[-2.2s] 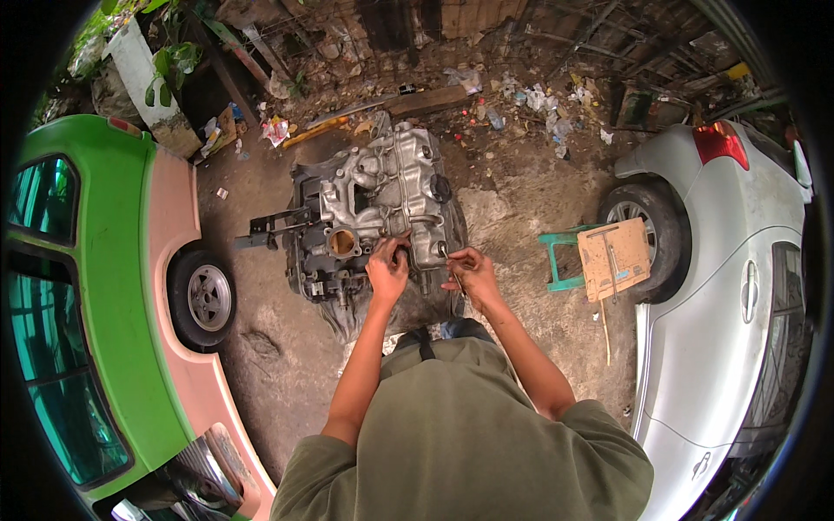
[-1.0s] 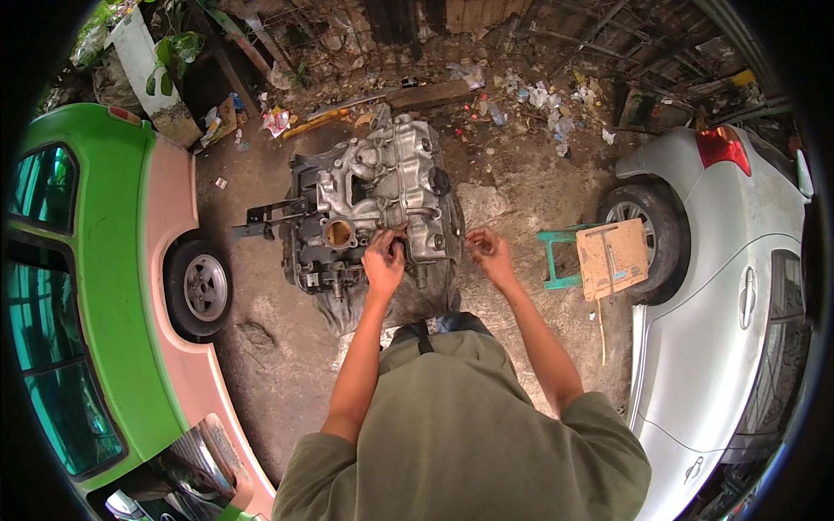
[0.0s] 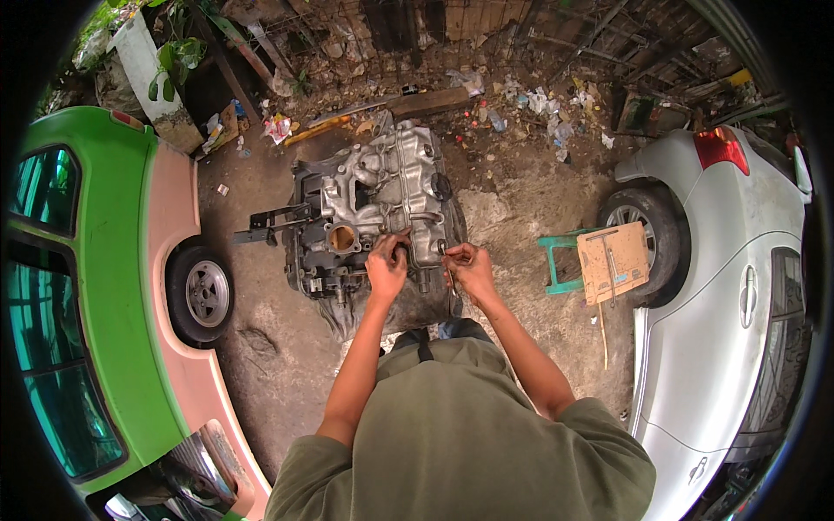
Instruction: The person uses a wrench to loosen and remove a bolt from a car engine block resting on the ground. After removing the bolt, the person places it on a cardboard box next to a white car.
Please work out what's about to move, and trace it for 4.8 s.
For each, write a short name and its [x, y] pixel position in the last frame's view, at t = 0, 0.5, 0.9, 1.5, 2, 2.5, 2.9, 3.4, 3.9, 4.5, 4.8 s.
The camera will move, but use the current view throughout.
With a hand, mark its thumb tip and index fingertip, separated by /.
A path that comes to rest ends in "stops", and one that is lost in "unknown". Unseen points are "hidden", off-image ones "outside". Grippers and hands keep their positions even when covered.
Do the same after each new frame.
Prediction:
metal wrench: [447, 267] [457, 244] [489, 231] [452, 268] [450, 266] [460, 251] [465, 217] [456, 262] [451, 265] [456, 240] [483, 234]
right hand: [442, 259]/[446, 257] [459, 249]/[453, 240] [486, 235]/[482, 228] [452, 267]/[449, 255] [451, 274]/[444, 258] [467, 261]/[455, 246] [486, 222]/[468, 209] [460, 274]/[455, 255] [452, 272]/[447, 256] [470, 241]/[460, 233] [483, 243]/[476, 228]

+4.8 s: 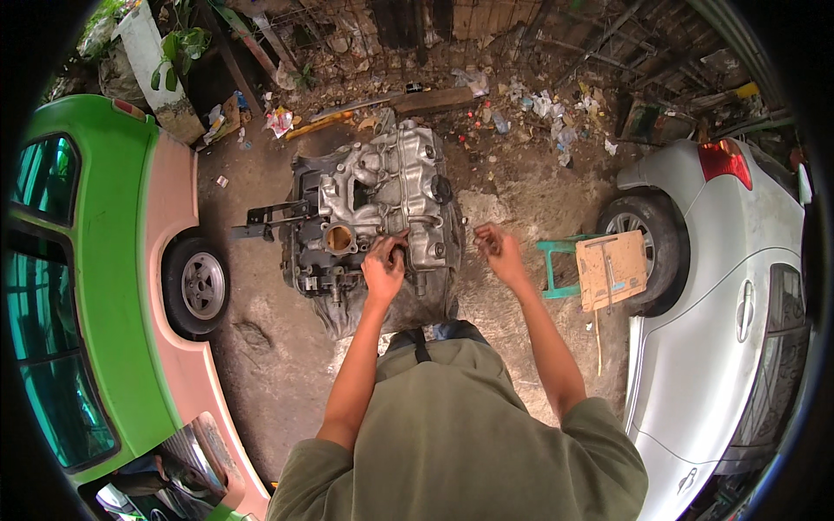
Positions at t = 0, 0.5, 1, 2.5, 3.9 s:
metal wrench: [482, 238] [449, 267] stops
right hand: [482, 247]/[475, 232] [451, 274]/[447, 257] stops

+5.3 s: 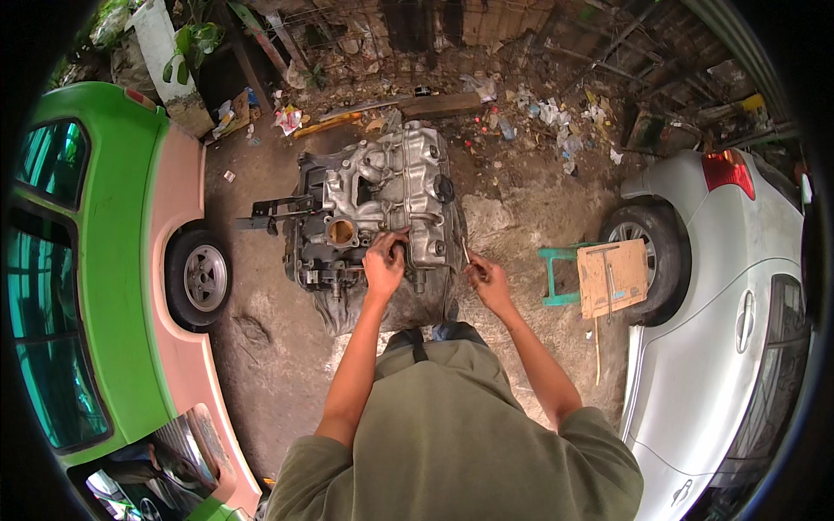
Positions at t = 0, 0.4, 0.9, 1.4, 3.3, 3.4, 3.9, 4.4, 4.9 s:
metal wrench: [468, 259] [454, 266] [452, 265] [455, 264] [457, 266] [458, 266] [452, 263] [453, 264] [462, 231]
right hand: [471, 271]/[465, 250] [456, 278]/[451, 255] [458, 276]/[450, 254] [454, 270]/[450, 253] [459, 272]/[455, 256] [458, 271]/[454, 256] [447, 266]/[452, 264] [462, 276]/[455, 263] [480, 228]/[467, 220]

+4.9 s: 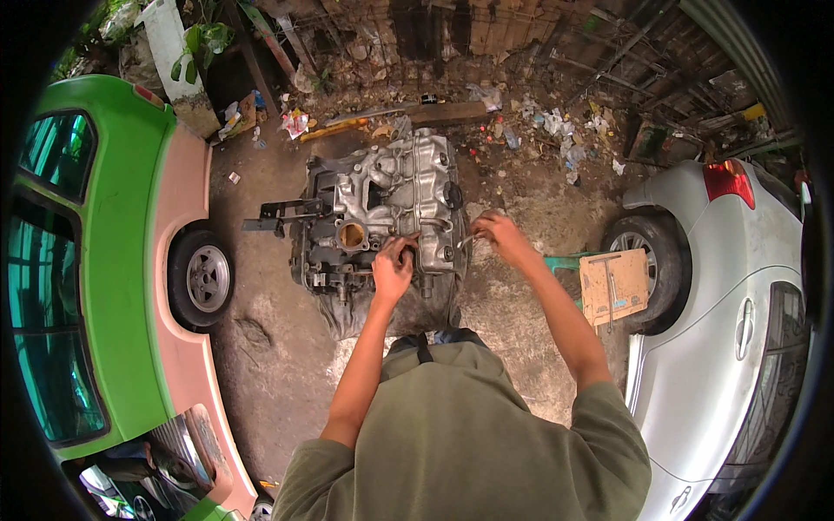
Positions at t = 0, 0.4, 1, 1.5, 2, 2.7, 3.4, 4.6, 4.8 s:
metal wrench: [469, 238] [464, 268] [461, 271] [455, 273] [461, 245] [462, 267] [457, 274] [466, 266] [457, 270]
right hand: [487, 236]/[474, 227] [465, 277]/[463, 258] [459, 276]/[458, 264] [453, 277]/[455, 270] [467, 246]/[461, 240] [463, 279]/[460, 260] [456, 280]/[454, 270] [464, 277]/[464, 252] [456, 280]/[456, 254]

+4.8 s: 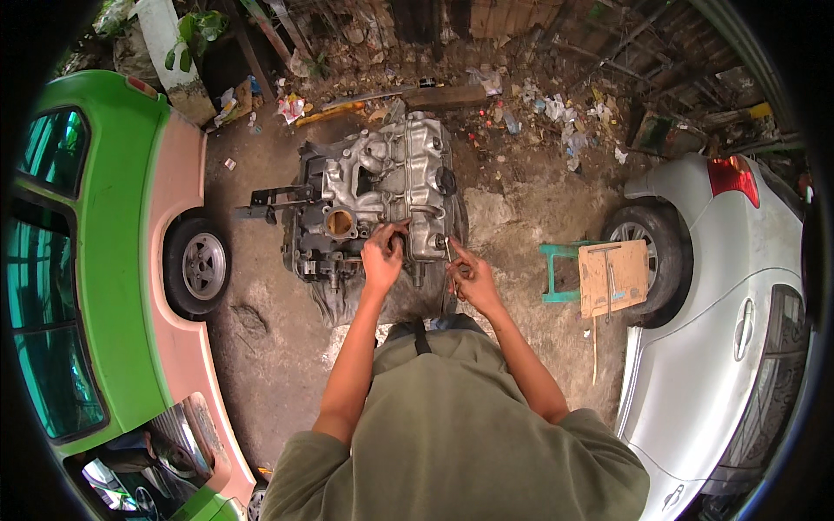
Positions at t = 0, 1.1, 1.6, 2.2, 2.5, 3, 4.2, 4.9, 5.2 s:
metal wrench: [450, 258] [444, 265] [453, 259] [477, 229] [463, 263] [451, 261] [455, 230] [453, 260] [452, 259]
right hand: [449, 268]/[450, 242] [440, 255]/[446, 245] [458, 268]/[453, 247] [476, 236]/[469, 223] [461, 267]/[459, 248] [452, 267]/[448, 244] [480, 224]/[462, 214] [452, 265]/[452, 241] [450, 265]/[447, 242]

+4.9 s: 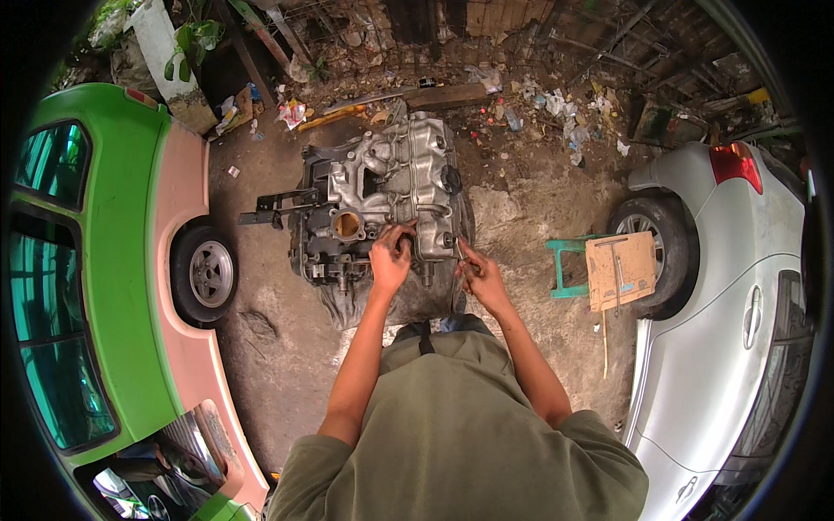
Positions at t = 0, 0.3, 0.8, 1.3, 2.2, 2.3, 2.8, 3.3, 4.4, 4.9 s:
metal wrench: [461, 258] [461, 258] [458, 256] [467, 224] [459, 257] [458, 257] [458, 256] [464, 242] [465, 259] [462, 257]
right hand: [460, 263]/[459, 240] [459, 263]/[454, 240] [463, 267]/[456, 250] [488, 226]/[470, 215] [468, 270]/[460, 248] [464, 270]/[459, 248] [462, 269]/[458, 248] [475, 249]/[463, 234] [468, 264]/[464, 252] [460, 262]/[463, 257]

